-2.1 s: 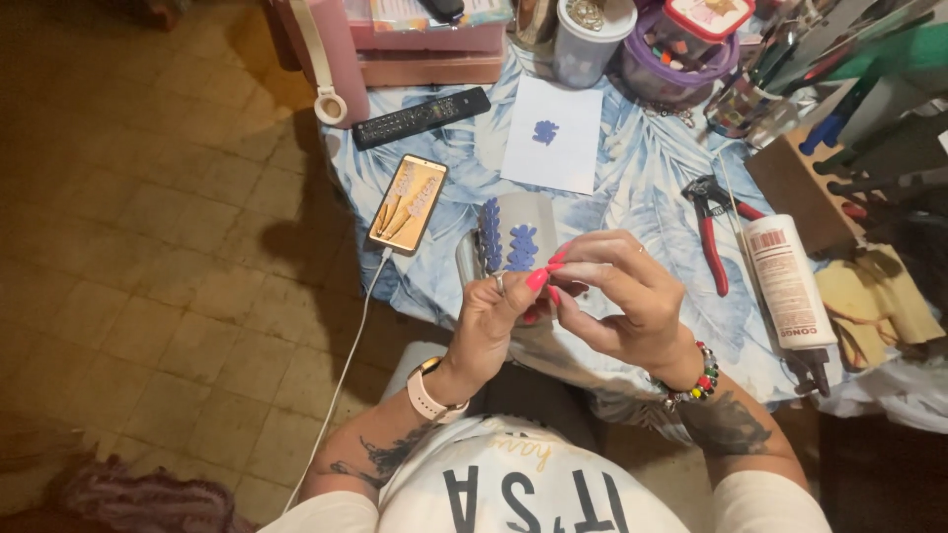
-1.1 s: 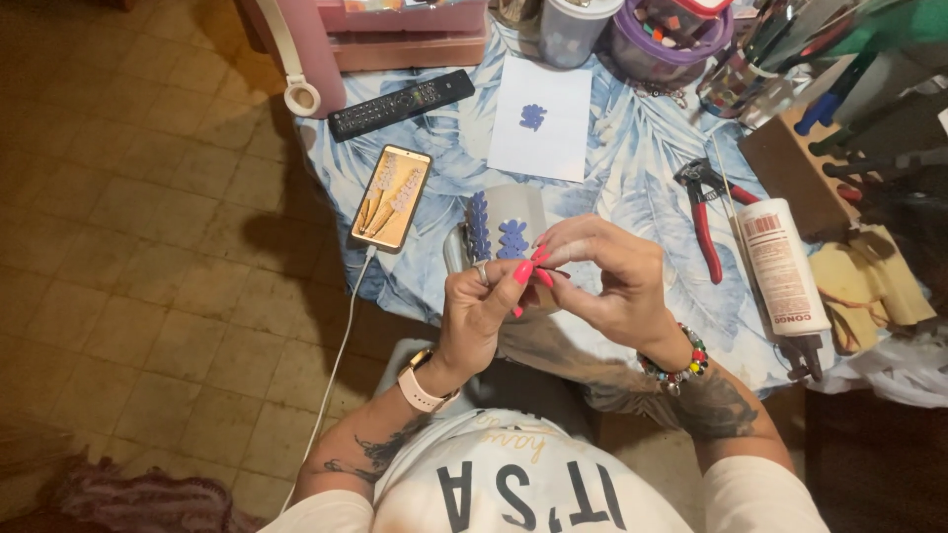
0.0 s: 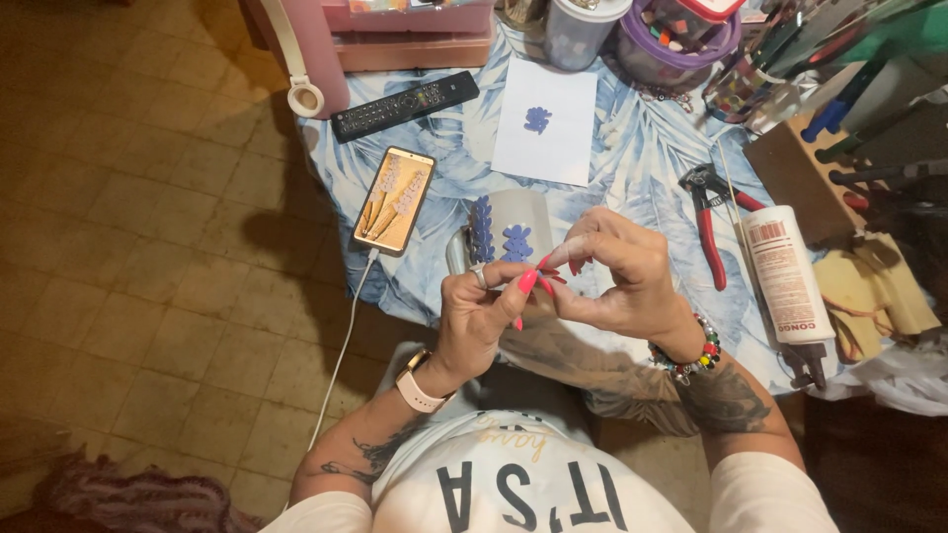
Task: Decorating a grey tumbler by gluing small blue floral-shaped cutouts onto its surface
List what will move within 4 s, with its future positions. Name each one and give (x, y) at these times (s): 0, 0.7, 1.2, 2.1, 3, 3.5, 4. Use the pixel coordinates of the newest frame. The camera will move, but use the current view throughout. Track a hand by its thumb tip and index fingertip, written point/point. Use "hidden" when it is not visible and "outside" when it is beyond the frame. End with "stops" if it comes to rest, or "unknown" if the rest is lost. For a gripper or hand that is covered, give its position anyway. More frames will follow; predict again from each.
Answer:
small blue petal cutout: (539, 274) (540, 272) (525, 248) (503, 214) (491, 211) stops
left hand: (531, 278)/(542, 271) (533, 276)/(544, 272) (476, 261)/(504, 262) (484, 249)/(479, 218) (483, 248)/(483, 218) (482, 243)/(481, 215) (479, 241)/(478, 210)
right hand: (539, 277)/(546, 265) (543, 275)/(551, 268) (537, 235)/(548, 223) (505, 210)/(509, 199) (497, 210)/(491, 203) stops

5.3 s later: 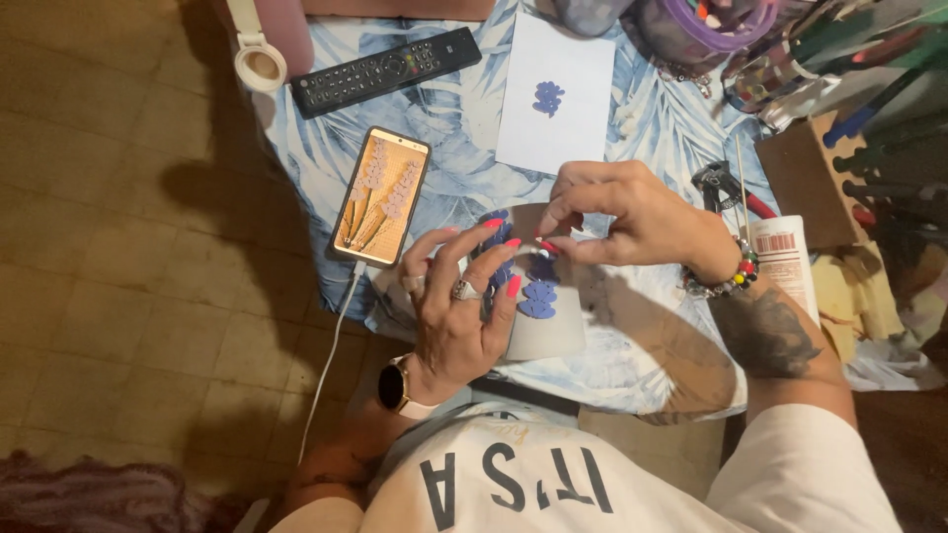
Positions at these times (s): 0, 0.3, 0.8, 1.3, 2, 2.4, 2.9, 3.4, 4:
left hand: (514, 281)/(517, 247) (546, 297)/(572, 270) (614, 307)/(624, 306) (626, 304)/(620, 319) (594, 274)/(581, 285) (635, 287)/(617, 299) (616, 276)/(640, 254) (639, 270)/(649, 261) (631, 256)/(634, 241)
right hand: (548, 244)/(547, 231) (582, 289)/(590, 275) (653, 337)/(655, 328) (655, 340)/(660, 321) (646, 329)/(648, 302) (671, 322)/(670, 316) (680, 267)/(683, 266) (657, 264)/(659, 253) (648, 276)/(681, 228)

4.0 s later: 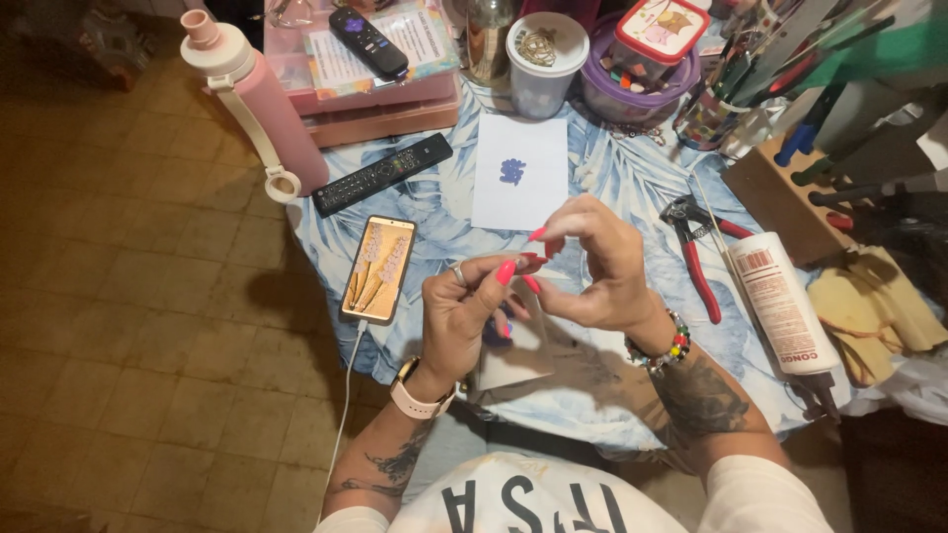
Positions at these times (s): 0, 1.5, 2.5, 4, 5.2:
small blue petal cutout: hidden (511, 271) (489, 290) stops
left hand: (510, 267)/(523, 258) (475, 289)/(493, 274) (468, 338)/(458, 286) (466, 339)/(463, 289) (468, 385)/(479, 325)
right hand: (522, 279)/(532, 238) (506, 271)/(519, 260) (479, 286)/(484, 277) (486, 283)/(479, 280) (717, 256)/(734, 257)

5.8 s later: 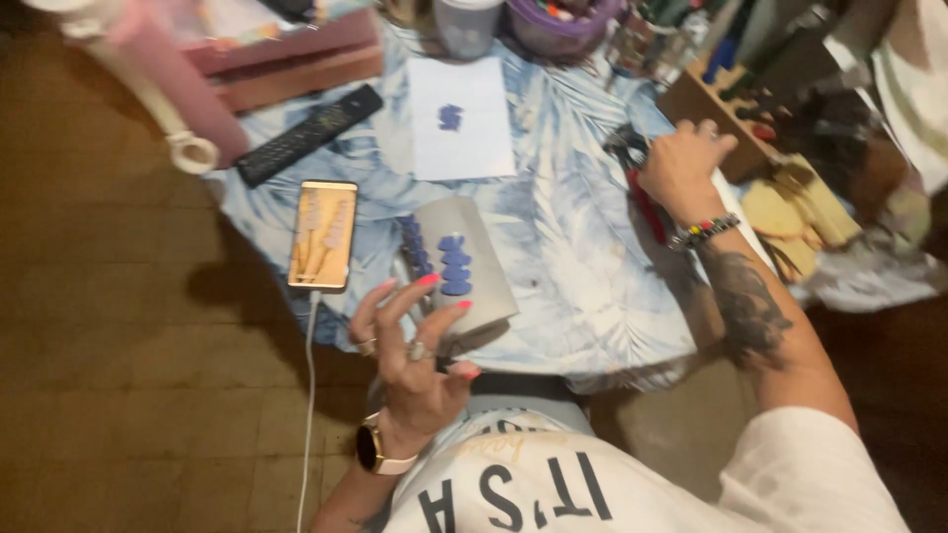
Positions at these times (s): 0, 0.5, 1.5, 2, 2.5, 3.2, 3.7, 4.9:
thin wooden skewer: (666, 175) (713, 196) (495, 100) (492, 104) (491, 106) (489, 107) stops
small blue petal cutout: (450, 243) (450, 243) (450, 243) (450, 243) (444, 243) (441, 241) (440, 240) (432, 235)
left hand: (469, 373)/(462, 308) (549, 306)/(524, 268) (417, 287)/(402, 242) (432, 279)/(414, 235) (429, 277)/(412, 235) (428, 277)/(408, 234) (428, 278)/(411, 236) (419, 267)/(406, 231)
right hand: (646, 170)/(667, 153) (751, 164)/(757, 174) (455, 161)/(455, 186) (431, 187)/(438, 207) (430, 191)/(439, 210) (427, 196)/(435, 210) (431, 194)/(443, 208) (435, 177)/(443, 200)

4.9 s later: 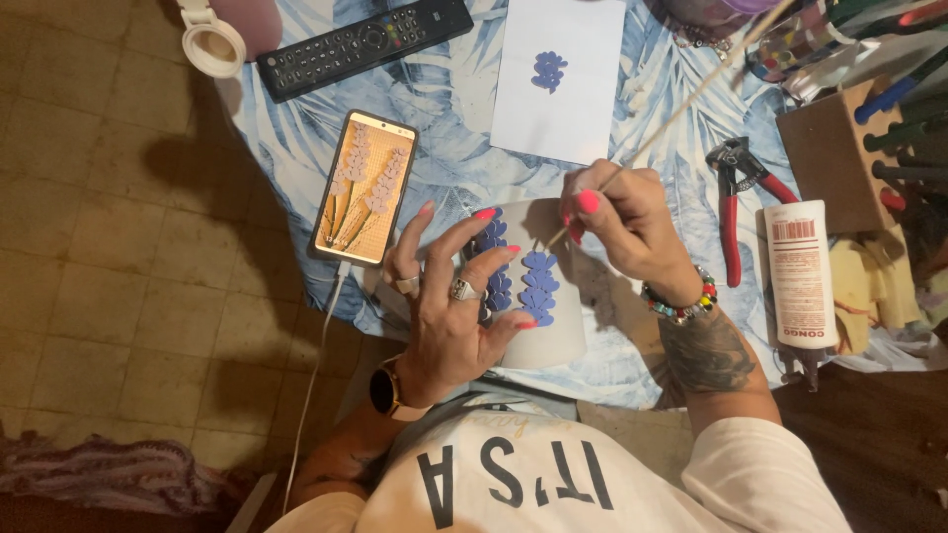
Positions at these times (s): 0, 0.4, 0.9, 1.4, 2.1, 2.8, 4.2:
thin wooden skewer: (670, 118) (753, 186) (672, 119) (666, 121) (637, 115) (634, 120) (749, 139)
left hand: (539, 325)/(516, 254) (542, 299)/(539, 299) (532, 355)/(516, 259) (542, 339)/(520, 254) (541, 337)/(514, 252) (542, 332)/(511, 251) (511, 281)/(516, 274)
right hand: (582, 201)/(571, 223) (629, 250)/(599, 264) (584, 192)/(573, 212) (580, 197)/(567, 217) (554, 201)/(554, 222) (547, 205)/(547, 226) (660, 193)/(624, 216)

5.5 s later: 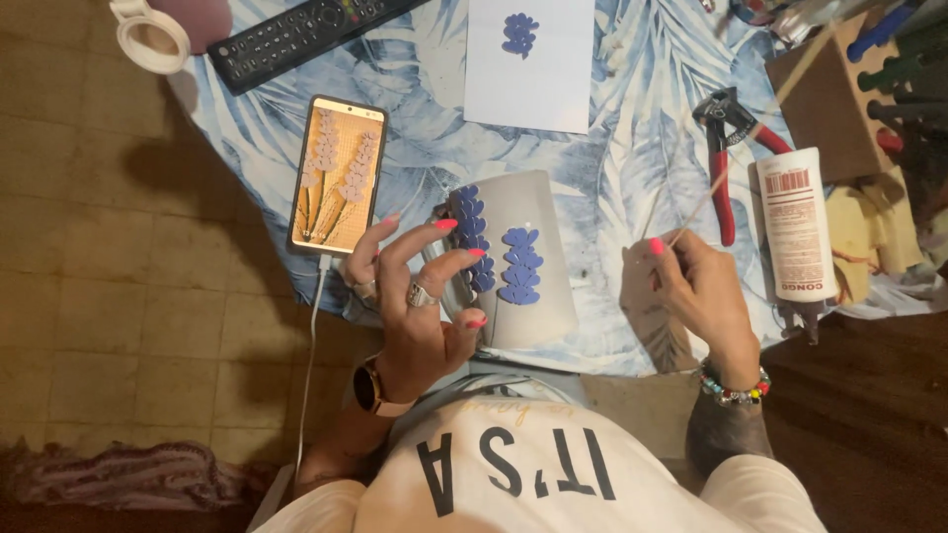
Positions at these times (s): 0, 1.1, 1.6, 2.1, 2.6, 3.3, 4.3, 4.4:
thin wooden skewer: (736, 160) (725, 217) (720, 219) (723, 215) (663, 212) (592, 178) stops
left hand: (484, 326)/(478, 257) (501, 322)/(490, 257) (502, 315)/(501, 224) (499, 313)/(503, 231) (494, 282)/(491, 252) (479, 325)/(493, 264) (447, 302)/(465, 248) (446, 301)/(464, 249)
right hand: (654, 247)/(654, 267) (678, 221)/(660, 248) (641, 223)/(615, 226) (643, 220)/(619, 227) (634, 243)/(645, 283) (540, 67)/(545, 61) (531, 64)/(532, 53) (535, 65)/(535, 52)

